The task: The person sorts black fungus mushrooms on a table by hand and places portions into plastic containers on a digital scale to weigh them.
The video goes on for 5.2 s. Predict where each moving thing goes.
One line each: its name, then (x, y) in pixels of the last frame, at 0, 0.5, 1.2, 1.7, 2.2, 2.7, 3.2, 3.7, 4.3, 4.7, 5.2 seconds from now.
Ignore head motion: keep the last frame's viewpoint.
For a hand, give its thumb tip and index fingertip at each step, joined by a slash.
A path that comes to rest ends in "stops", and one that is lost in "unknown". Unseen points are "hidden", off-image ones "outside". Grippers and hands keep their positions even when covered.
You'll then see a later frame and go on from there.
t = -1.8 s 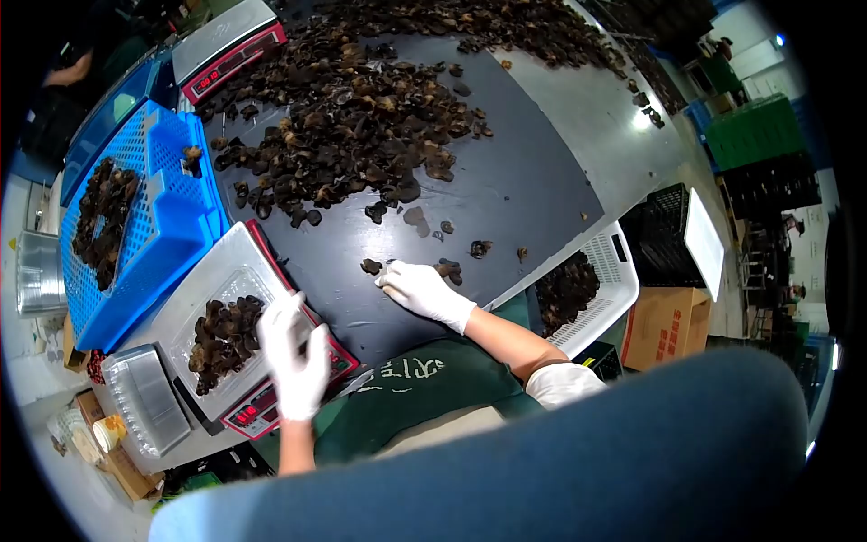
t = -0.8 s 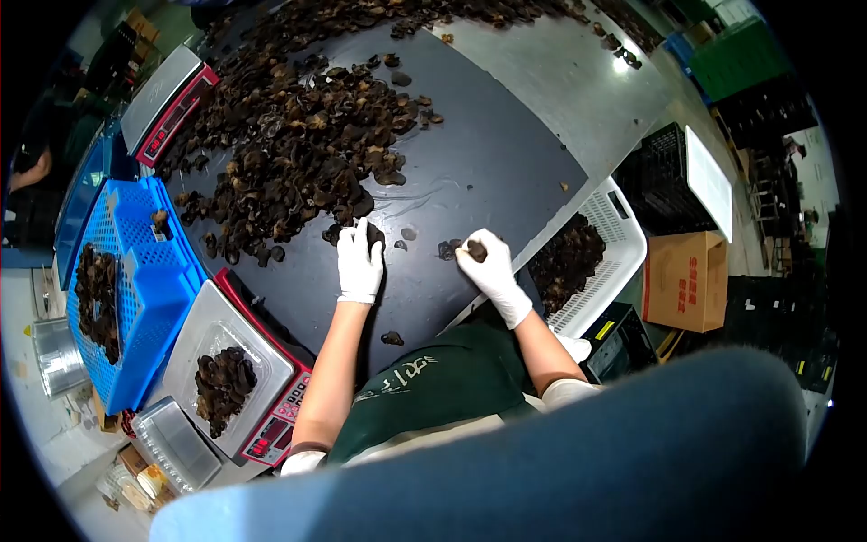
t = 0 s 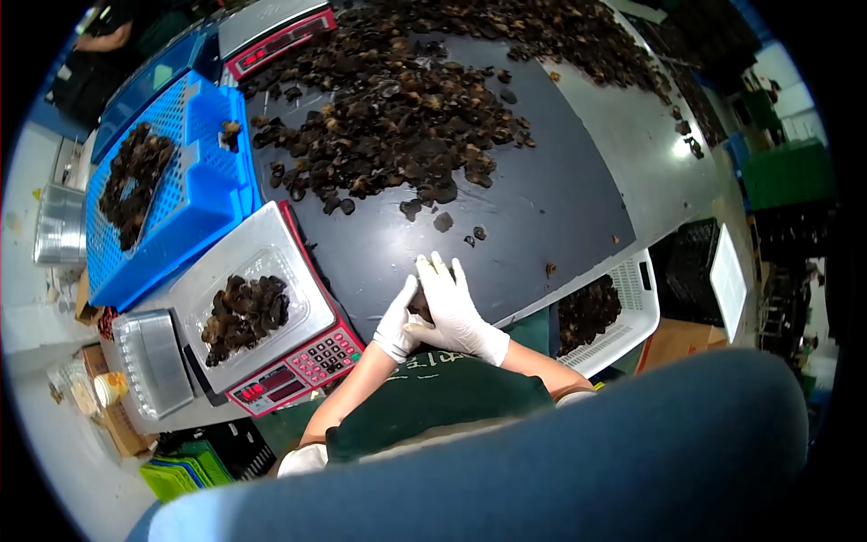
clear plastic tray of black fungus: (245, 313) (245, 313) (245, 313) (245, 313) (245, 313) (245, 313) (245, 313) (251, 312) (181, 219) (149, 190) (130, 176)
handful of black fungus: (421, 306) (215, 338) (205, 343) hidden hidden hidden hidden hidden hidden hidden hidden
small clump of black fungus: hidden hidden hidden hidden (365, 207) (309, 262) (286, 296) hidden hidden hidden hidden
left hand: (414, 274)/(435, 268) (222, 318)/(208, 309) (176, 348)/(158, 325) (248, 333)/(204, 287) (272, 340)/(226, 288) (276, 341)/(225, 288) (213, 364)/(165, 332) (216, 362)/(203, 349) (154, 281)/(152, 269) (134, 250)/(131, 244) (137, 370)/(130, 372)
right hand: (409, 328)/(420, 263) (394, 234)/(387, 208) (323, 242)/(312, 236) (261, 311)/(243, 304) (372, 214)/(365, 193) (310, 280)/(297, 260) (338, 275)/(328, 260) (331, 295)/(322, 264) (216, 177)/(209, 166) (212, 180)/(213, 170) (373, 217)/(366, 212)

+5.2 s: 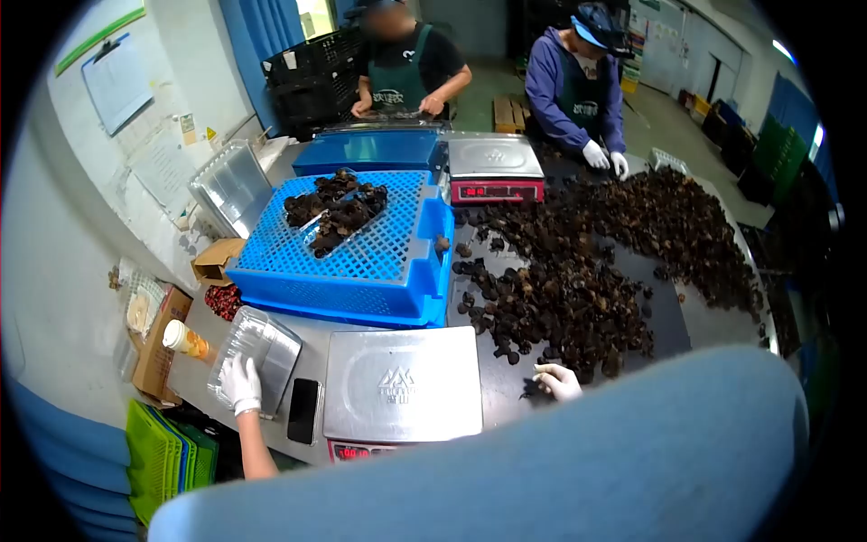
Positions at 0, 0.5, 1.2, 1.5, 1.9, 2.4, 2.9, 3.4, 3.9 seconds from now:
clear plastic tray: (256, 359) (269, 362) (418, 378) stops
left hand: (248, 361)/(238, 355) (250, 366)/(247, 363) (416, 440)/(419, 425) (552, 452)/(556, 408) (571, 423)/(575, 402) (600, 447)/(604, 415) (595, 361)/(600, 349) (621, 460)/(631, 449) (508, 304)/(484, 296)
right hand: (539, 375)/(533, 368) (592, 423)/(591, 414) (630, 469)/(641, 461) (584, 425)/(604, 403) (594, 424)/(597, 423) (667, 475)/(677, 469) (660, 466)/(665, 459) (653, 467)/(662, 458) (658, 357)/(669, 350)

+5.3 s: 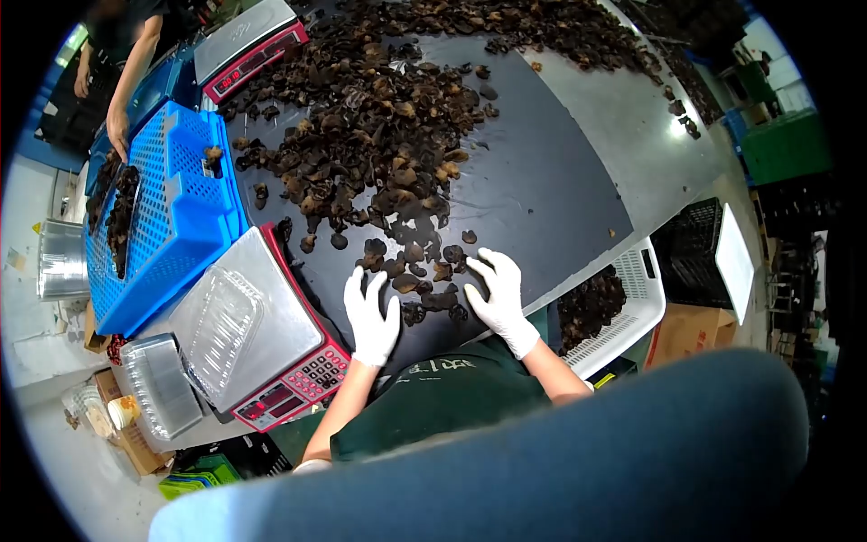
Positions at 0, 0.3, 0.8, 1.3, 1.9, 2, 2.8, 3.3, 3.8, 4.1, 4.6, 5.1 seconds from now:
handful of black fungus: (423, 282) (423, 295) (430, 300) (430, 300) (430, 300) (430, 300) (408, 293) (387, 290) (196, 353) (219, 334) stops
handful of black fungus: hidden hidden hidden hidden hidden hidden hidden hidden hidden hidden (326, 275) (371, 268)
piece of black fungus: hidden hidden hidden (447, 219) (613, 322) (637, 339) hidden hidden hidden hidden hidden hidden
left hand: (393, 300)/(382, 274) (407, 309)/(400, 287) (401, 259)/(400, 226) (380, 323)/(376, 300) (387, 312)/(376, 287) (395, 289)/(388, 262) (416, 325)/(376, 282) (388, 297)/(378, 268) (203, 363)/(174, 336) (214, 375)/(184, 344) (206, 388)/(182, 362) (290, 336)/(278, 307)
right hand: (470, 286)/(473, 261) (444, 279)/(440, 258) (426, 261)/(427, 230) (450, 245)/(448, 233) (593, 246)/(561, 254) (514, 262)/(499, 255) (426, 315)/(417, 259) (388, 293)/(377, 271) (201, 349)/(182, 344) (206, 313)/(190, 293) (351, 287)/(341, 272) (405, 272)/(396, 237)

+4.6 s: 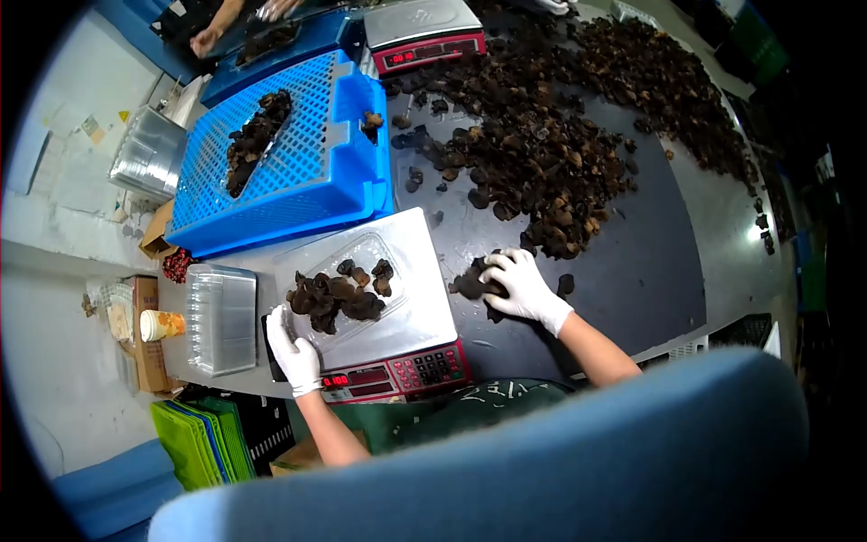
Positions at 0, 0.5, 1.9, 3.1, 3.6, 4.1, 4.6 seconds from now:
handful of black fungus: (474, 279) (516, 287) (563, 295) (549, 317) (530, 316) (520, 312) (549, 317)
left hand: (293, 343)/(278, 307) (453, 324)/(462, 294) (573, 360)/(577, 333) (548, 303)/(554, 280) (506, 328)/(505, 295) (504, 339)/(499, 301) (530, 309)/(524, 282)
right hand: (491, 297)/(488, 281) (541, 300)/(545, 268) (592, 340)/(586, 328) (564, 322)/(569, 298) (571, 351)/(584, 312) (546, 332)/(552, 316) (567, 355)/(590, 308)

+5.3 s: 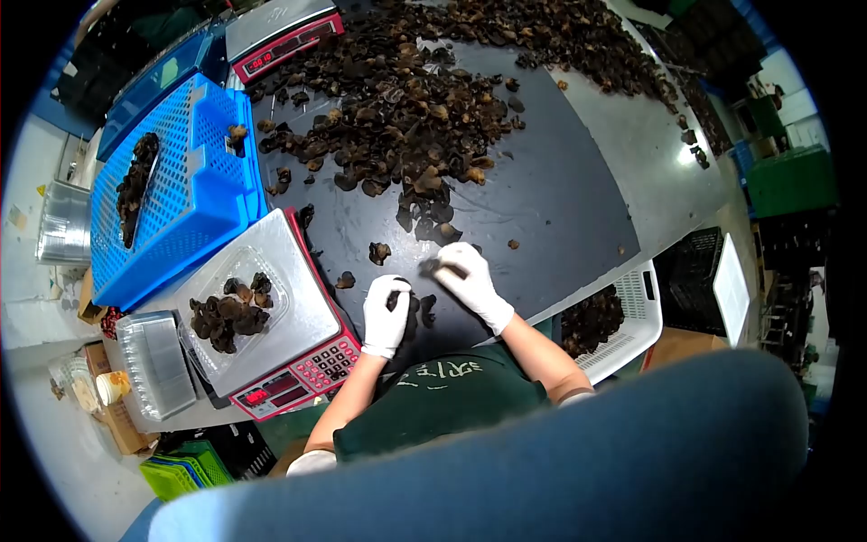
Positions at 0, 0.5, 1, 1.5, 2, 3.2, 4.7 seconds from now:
clear plastic tray: (233, 304) (233, 304) (233, 304) (233, 304) (233, 304) (233, 304) (180, 234)
handful of black fungus: (404, 301) (211, 336) (217, 318) (207, 328) hidden hidden hidden
left hand: (404, 291)/(404, 286) (203, 331)/(196, 321) (196, 324)/(191, 305) (196, 349)/(170, 328) (257, 338)/(210, 298) (256, 336)/(219, 293) (158, 303)/(152, 295)
right hand: (434, 273)/(438, 262) (325, 256)/(321, 256) (222, 334)/(199, 292) (358, 287)/(349, 257) (429, 322)/(422, 309) (258, 335)/(220, 294) (203, 209)/(211, 179)

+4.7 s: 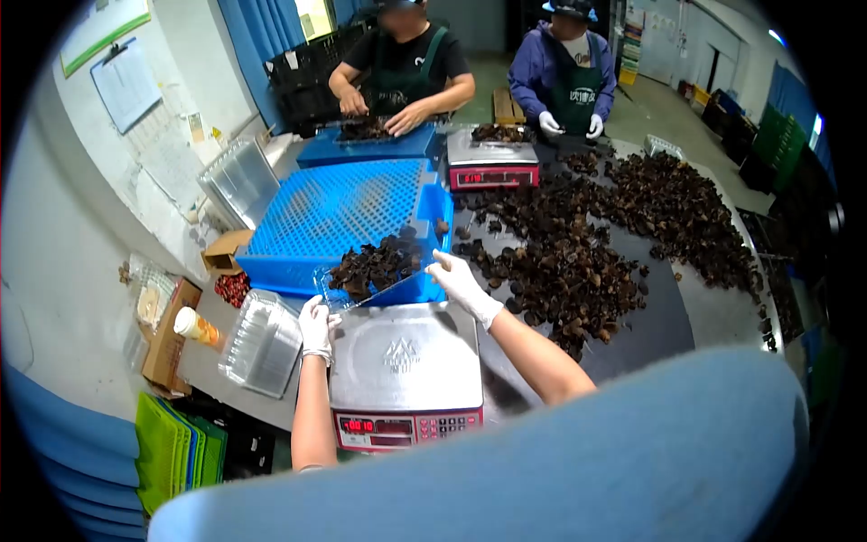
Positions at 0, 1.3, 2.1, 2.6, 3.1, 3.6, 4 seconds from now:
clear plastic tray: (375, 271) (362, 191) stops
clear plastic tray: (261, 343) (268, 337) (389, 364) stops
handful of black fungus: hidden (557, 372) (557, 372) (557, 372) (561, 358) (549, 399) (529, 409)
left hand: (323, 304)/(318, 295) (247, 328)/(246, 329) (540, 380)/(542, 373) (586, 352)/(590, 343) (557, 361)/(560, 346) (530, 391)/(539, 376) (540, 382)/(544, 379)
right hand: (427, 266)/(434, 249) (592, 368)/(589, 362) (679, 406)/(669, 408) (632, 423)/(620, 417) (580, 354)/(590, 337) (574, 409)/(578, 394) (540, 425)/(543, 406)

